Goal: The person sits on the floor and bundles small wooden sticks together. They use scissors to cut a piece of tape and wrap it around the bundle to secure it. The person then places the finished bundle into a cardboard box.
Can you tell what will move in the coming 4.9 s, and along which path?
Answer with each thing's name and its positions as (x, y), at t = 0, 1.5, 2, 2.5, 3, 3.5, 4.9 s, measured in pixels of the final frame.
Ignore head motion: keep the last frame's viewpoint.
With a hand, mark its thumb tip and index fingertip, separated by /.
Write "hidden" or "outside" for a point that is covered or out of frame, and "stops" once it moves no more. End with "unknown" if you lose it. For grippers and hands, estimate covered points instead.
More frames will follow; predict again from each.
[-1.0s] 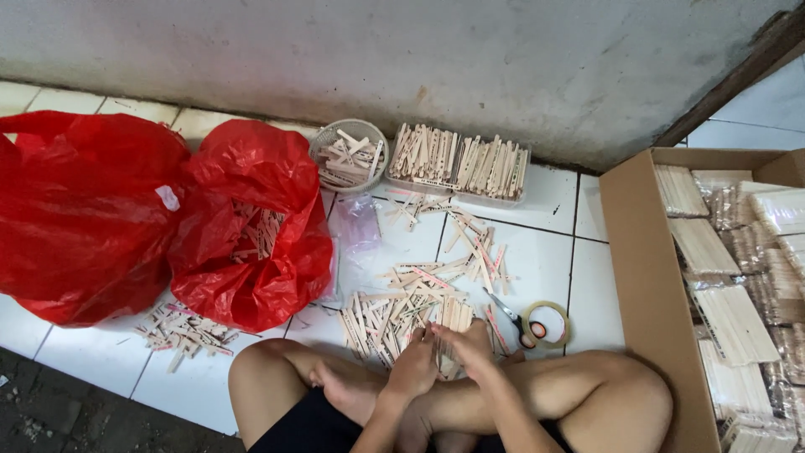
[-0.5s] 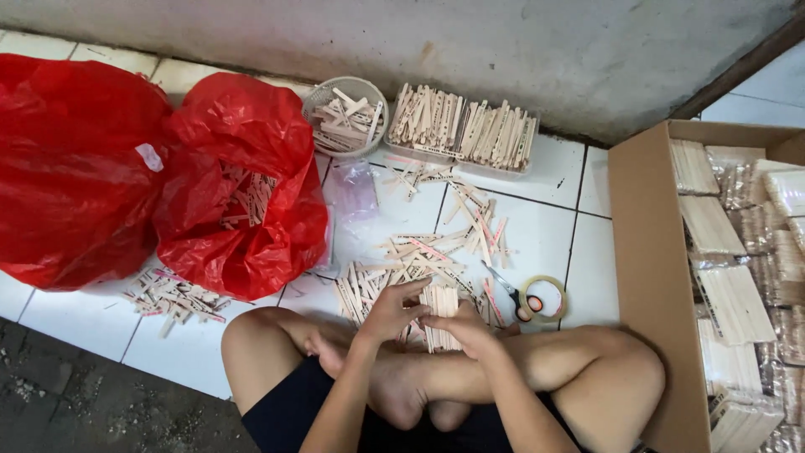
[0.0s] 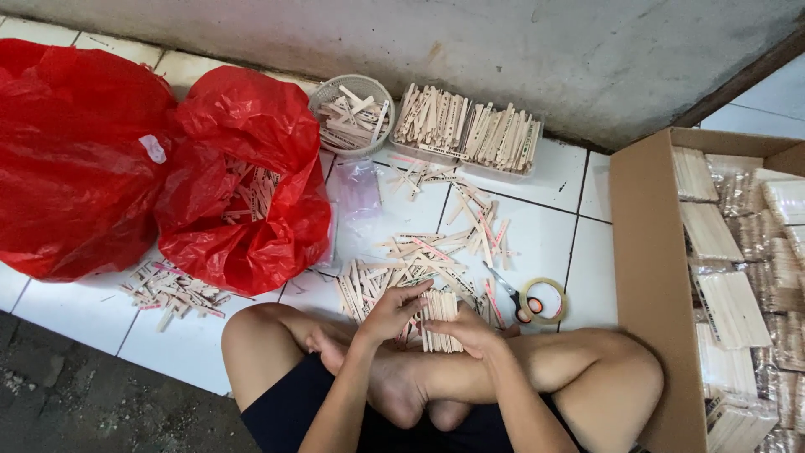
bundle of wooden sticks: (440, 321) (437, 322) (481, 286) (475, 284) (457, 290) (464, 289) (454, 297)
single wooden stick: hidden hidden hidden (422, 218) (426, 252) (437, 281) hidden
left hand: (425, 299)/(432, 277) (429, 296)/(438, 280) (426, 267)/(430, 234) (408, 225)/(416, 222) (431, 263)/(433, 254) (439, 283)/(437, 279) (439, 303)/(440, 290)
right hand: (417, 320)/(431, 303) (413, 331)/(415, 310) (460, 277)/(467, 274) (459, 274)/(463, 272) (432, 287)/(444, 273) (439, 284)/(452, 278) (436, 294)/(455, 290)

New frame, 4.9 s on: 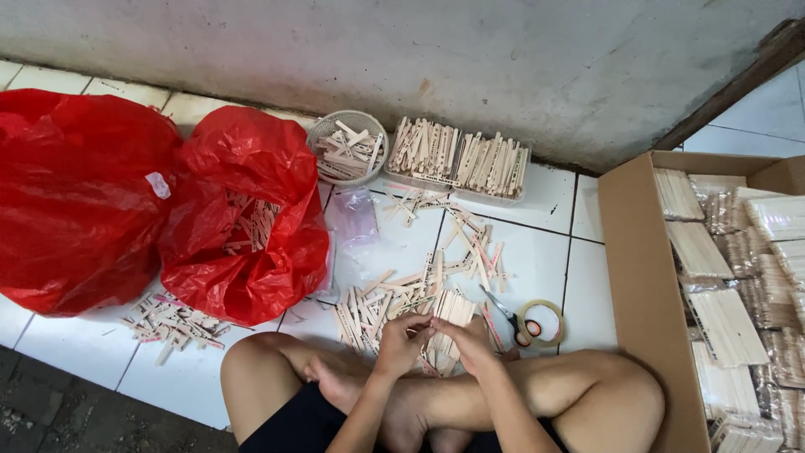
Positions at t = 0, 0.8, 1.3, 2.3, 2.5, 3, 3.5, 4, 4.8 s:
bundle of wooden sticks: (450, 322) (437, 343) (438, 342) (439, 345) (440, 340) (436, 346) (434, 347) (435, 345) (449, 324)
left hand: (436, 328)/(436, 315) (423, 327)/(425, 303) (422, 329)/(418, 312) (423, 333)/(419, 321) (420, 327)/(413, 319) (422, 336)/(419, 335) (426, 328)/(418, 334) (436, 334)/(428, 302) (360, 256)/(370, 257)
right hand: (432, 319)/(452, 314) (408, 346)/(420, 322) (406, 344)/(427, 322) (413, 348)/(421, 322) (412, 341)/(433, 322) (415, 351)/(416, 331) (414, 352)/(417, 328) (412, 353)/(415, 332) (428, 321)/(441, 311)

